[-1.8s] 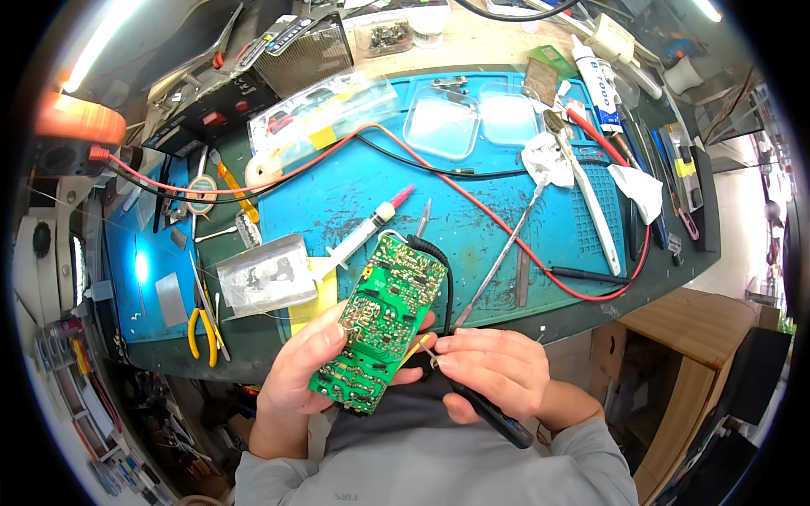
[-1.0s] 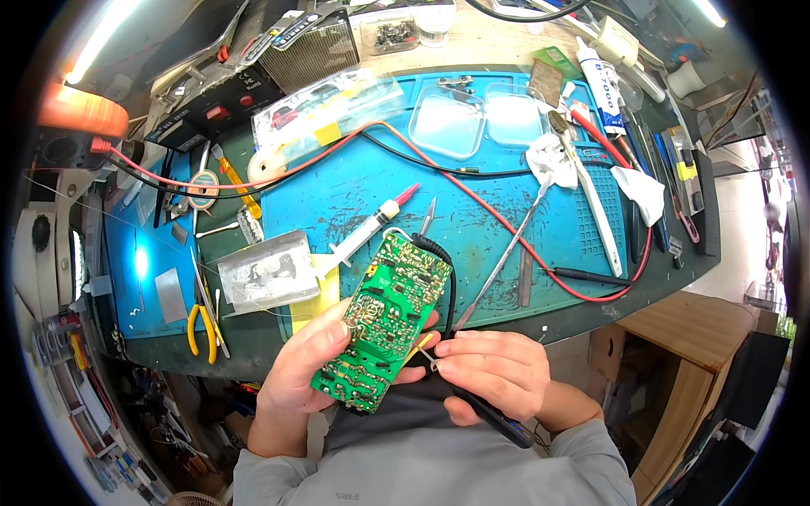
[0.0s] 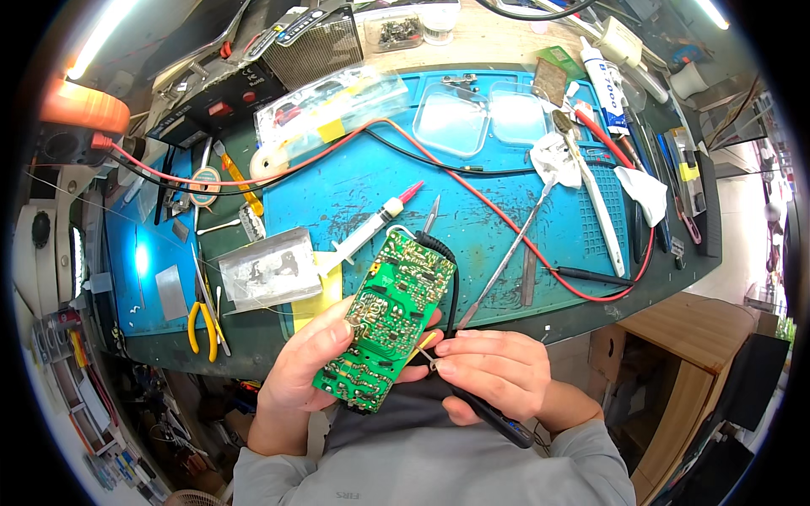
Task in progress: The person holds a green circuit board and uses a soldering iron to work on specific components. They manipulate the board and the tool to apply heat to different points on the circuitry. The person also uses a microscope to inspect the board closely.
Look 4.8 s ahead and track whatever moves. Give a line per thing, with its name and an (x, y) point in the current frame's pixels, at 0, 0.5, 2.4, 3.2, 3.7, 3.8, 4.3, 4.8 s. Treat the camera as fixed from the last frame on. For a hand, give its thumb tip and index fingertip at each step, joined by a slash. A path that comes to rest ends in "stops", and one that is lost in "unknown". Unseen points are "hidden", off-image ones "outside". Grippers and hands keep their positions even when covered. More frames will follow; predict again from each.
green circuit board with black cable: (385, 321) hidden hidden (380, 323) (378, 323) (376, 322) (371, 321) (368, 321)

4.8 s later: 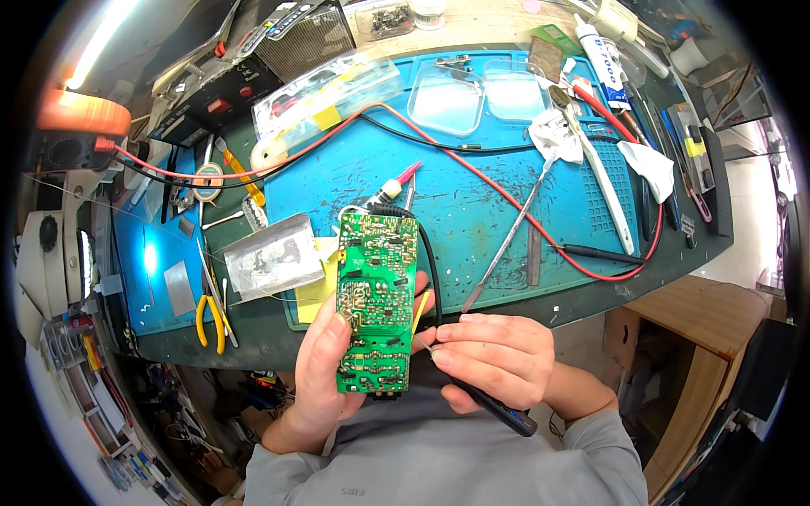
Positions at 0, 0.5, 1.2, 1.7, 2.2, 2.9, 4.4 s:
black-handled soldering iron: (480, 397) (482, 398) (480, 396) (481, 396) (482, 394) (483, 393) (633, 223)

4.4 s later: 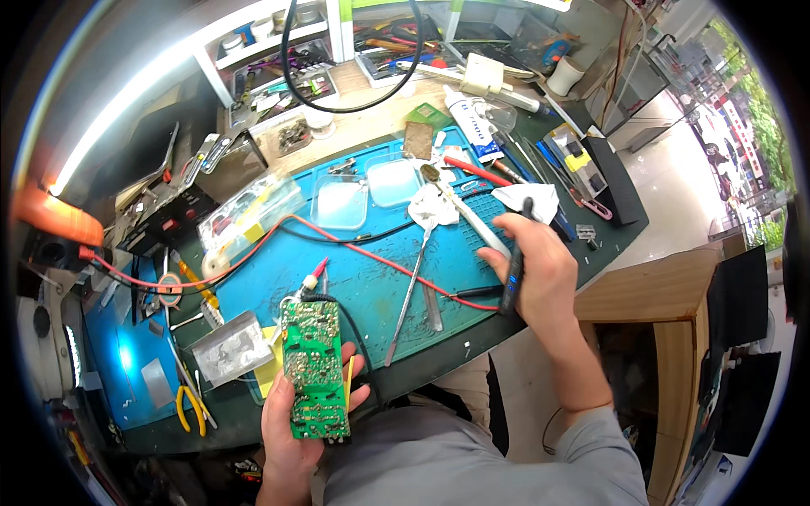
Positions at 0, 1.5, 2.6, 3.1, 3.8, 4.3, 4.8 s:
black-handled soldering iron: (518, 256) (521, 289) (514, 343) (415, 416) (407, 430) stops
left hand: (282, 373)/(318, 337) (283, 375)/(320, 337) (272, 358)/(315, 322) (277, 371)/(315, 328) stops
right hand: (499, 246)/(508, 220) (501, 254)/(498, 232) (487, 354)/(490, 280) (381, 417)/(375, 386) (371, 419)/(369, 395) stops

